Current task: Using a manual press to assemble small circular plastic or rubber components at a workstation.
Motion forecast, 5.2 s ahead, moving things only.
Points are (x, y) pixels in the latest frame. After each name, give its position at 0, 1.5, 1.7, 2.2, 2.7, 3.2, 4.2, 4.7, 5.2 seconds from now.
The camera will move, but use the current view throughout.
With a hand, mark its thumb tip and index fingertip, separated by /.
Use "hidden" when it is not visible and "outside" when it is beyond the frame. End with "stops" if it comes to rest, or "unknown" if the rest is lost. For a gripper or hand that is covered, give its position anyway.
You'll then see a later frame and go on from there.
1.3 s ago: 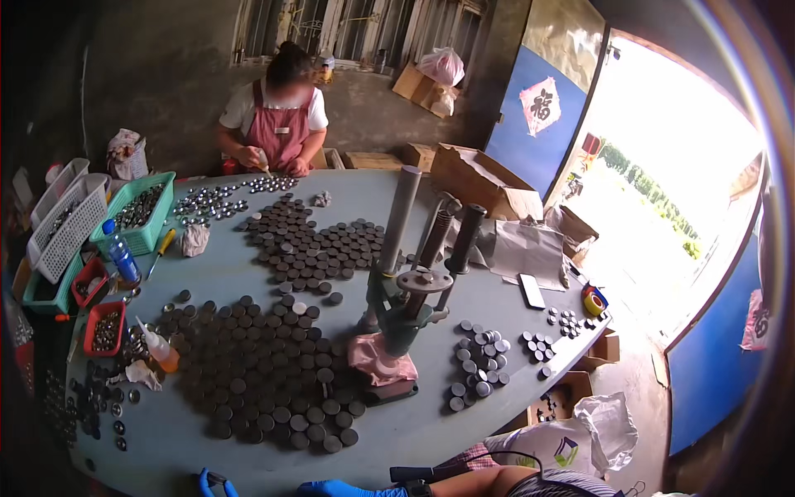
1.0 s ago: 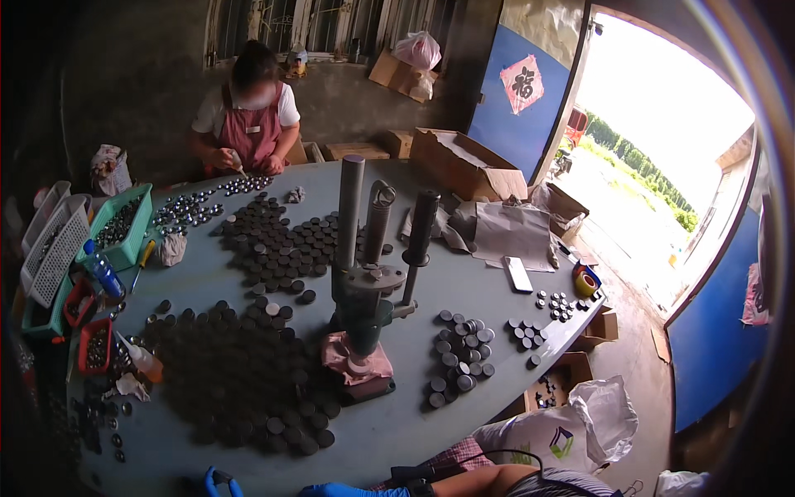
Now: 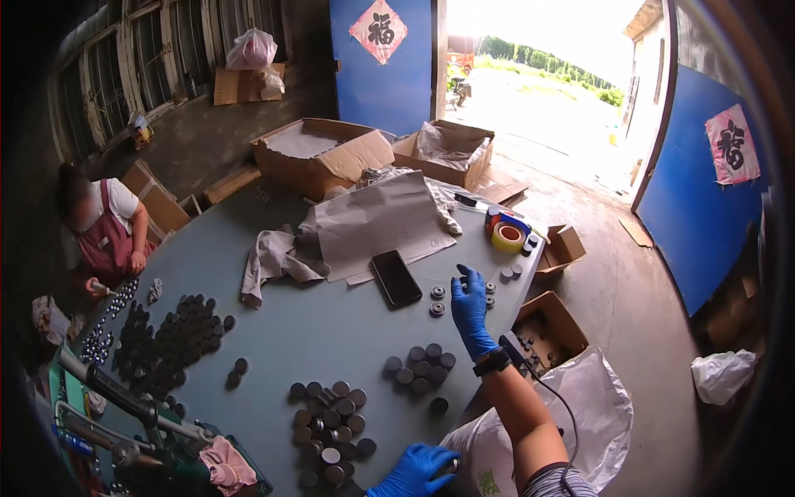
orange-handled screwdriver: hidden (449, 219) (481, 316) outside outside outside outside outside outside
dark round disc assembly: (452, 465) hidden (455, 446) outside outside outside outside outside outside
left hand: (452, 477)/(455, 456) (463, 469)/(467, 446) (457, 452)/(460, 429) outside outside outside outside outside outside
right hand: (453, 283)/(459, 269) (458, 212)/(460, 201) (531, 261)/(522, 249) outside outside outside outside outside outside

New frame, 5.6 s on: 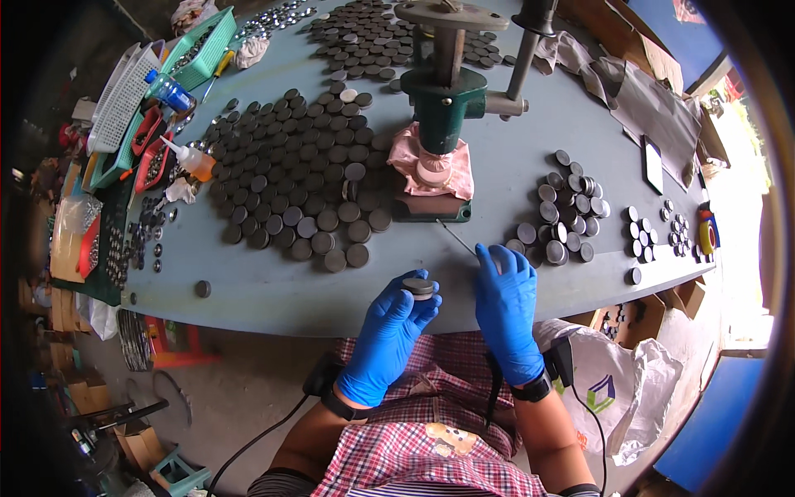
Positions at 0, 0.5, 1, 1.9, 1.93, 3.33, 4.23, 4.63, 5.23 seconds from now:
dark round disc assembly: (419, 288) (454, 324) (461, 333) (458, 333) (458, 333) (459, 306) (419, 178) stops
press lever with black grip: (537, 15) (537, 15) (537, 15) (537, 15) (537, 15) (537, 15) (590, 63) (590, 78) (586, 75)
left hand: (404, 293)/(420, 272) (456, 344)/(446, 299) (455, 356)/(457, 313) (450, 354)/(451, 312) (450, 354)/(452, 313) (449, 317)/(452, 281) (438, 181)/(422, 168) stops
right hand: (487, 283)/(480, 247) (460, 328)/(447, 314) (475, 336)/(462, 315) (466, 340)/(448, 330) (469, 337)/(448, 328) (471, 306)/(461, 292) (675, 18)/(615, 52) (682, 34)/(628, 89) (671, 25)/(634, 86)

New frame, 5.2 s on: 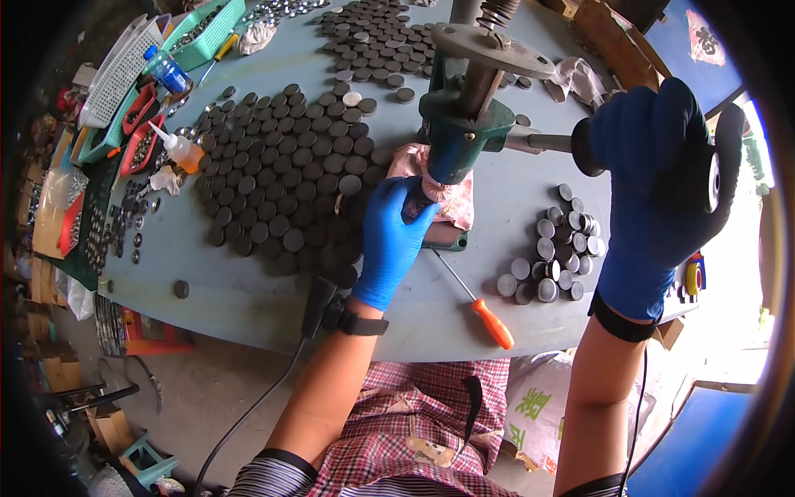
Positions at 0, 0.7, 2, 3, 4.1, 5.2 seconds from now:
dark round disc assembly: (417, 201) (415, 203) (443, 303) (476, 358) stops
press lever with black grip: (646, 162) (636, 198) (598, 54) stops
left hand: (435, 206)/(419, 188) (433, 207)/(418, 187) (441, 331)/(445, 279) (457, 373)/(475, 339) (457, 374)/(464, 333) (450, 374)/(471, 345)
right hand: (729, 115)/(677, 168) (723, 167)/(667, 223) (492, 337)/(480, 317) (467, 399)/(458, 410) (476, 381)/(465, 372) (476, 381)/(469, 371)

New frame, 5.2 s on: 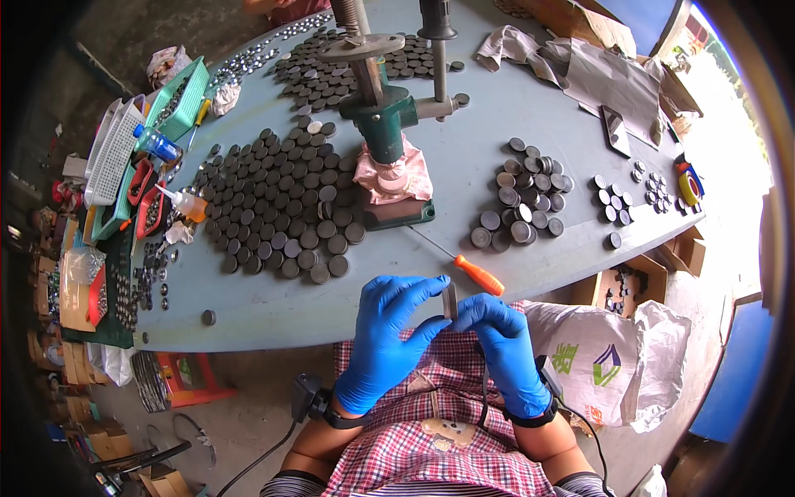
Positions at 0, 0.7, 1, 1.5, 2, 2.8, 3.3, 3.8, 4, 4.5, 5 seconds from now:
dark round disc assembly: (450, 299) (403, 265) (406, 266) (445, 298) (450, 326) (451, 339) (462, 326) (458, 323) (453, 318) (444, 310) (436, 311)
left hand: (440, 321)/(443, 284) (376, 274)/(411, 267) (380, 278)/(411, 268) (443, 318)/(436, 280) (445, 338)/(446, 311) (449, 348)/(443, 326) (462, 344)/(445, 326) (452, 346)/(453, 302) (443, 335)/(445, 294) (438, 333)/(434, 291) (428, 333)/(430, 295)
right hand: (471, 326)/(458, 315) (462, 343)/(450, 340) (458, 340)/(444, 338) (467, 308)/(445, 306) (452, 335)/(464, 306) (451, 349)/(458, 325) (462, 335)/(464, 312) (466, 323)/(447, 309) (474, 332)/(452, 334) (466, 325)/(453, 313) (462, 347)/(447, 345)

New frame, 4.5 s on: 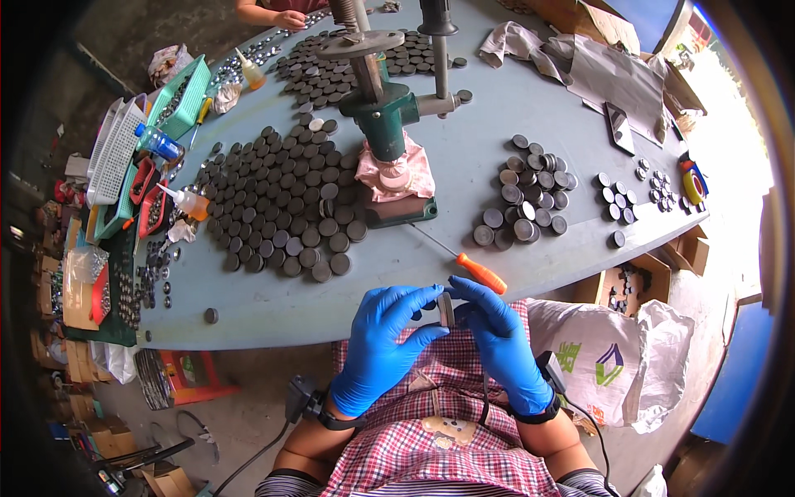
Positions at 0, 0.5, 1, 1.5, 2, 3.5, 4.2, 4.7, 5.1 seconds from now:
orange-handled screwdriver: (462, 258) (462, 258) (462, 258) (464, 258) (473, 327) (457, 345) (454, 347) (481, 346) (506, 308)
dark round disc assembly: (446, 309) (438, 311) (410, 288) (416, 279) (412, 282) (415, 286) (418, 284) (428, 295) (417, 284)
left hand: (440, 332)/(436, 290) (430, 332)/(432, 294) (410, 303)/(409, 279) (415, 293)/(410, 267) (413, 296)/(403, 272) (423, 295)/(410, 276) (421, 295)/(413, 277) (430, 302)/(422, 284) (428, 297)/(413, 269)
right hand: (469, 324)/(455, 312) (464, 346)/(449, 344) (495, 296)/(483, 285) (485, 283)/(484, 252) (489, 353)/(476, 324) (460, 367)/(457, 333) (454, 361)/(446, 331) (490, 363)/(476, 331) (510, 333)/(501, 298)

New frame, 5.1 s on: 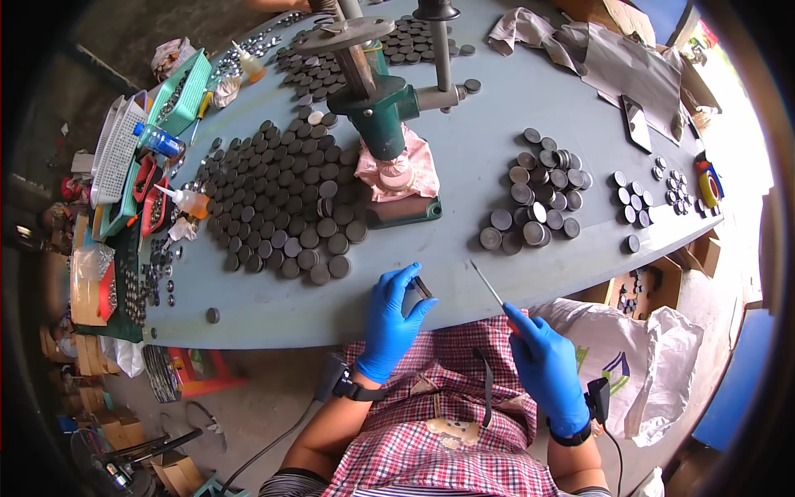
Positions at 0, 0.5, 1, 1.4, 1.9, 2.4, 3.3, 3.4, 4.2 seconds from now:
orange-handled screwdriver: (512, 319) (483, 255) (476, 256) stops
dark round disc assembly: (421, 287) (411, 284) (449, 313) (448, 348) (452, 330) (458, 317) (446, 315) (446, 315) (453, 315)
left hand: (433, 301)/(417, 272) (394, 291)/(414, 269) (450, 331)/(440, 294) (445, 347)/(441, 333) (456, 350)/(453, 332) (452, 336)/(449, 302) (444, 332)/(435, 299) (444, 331)/(435, 299) (447, 337)/(441, 305)
right hand: (516, 343)/(508, 307) (497, 282)/(491, 248) (456, 316)/(450, 304) (455, 358)/(454, 331) (456, 349)/(458, 325) (475, 332)/(460, 319) (458, 317)/(444, 305) (458, 317)/(444, 304) (459, 310)/(448, 295)

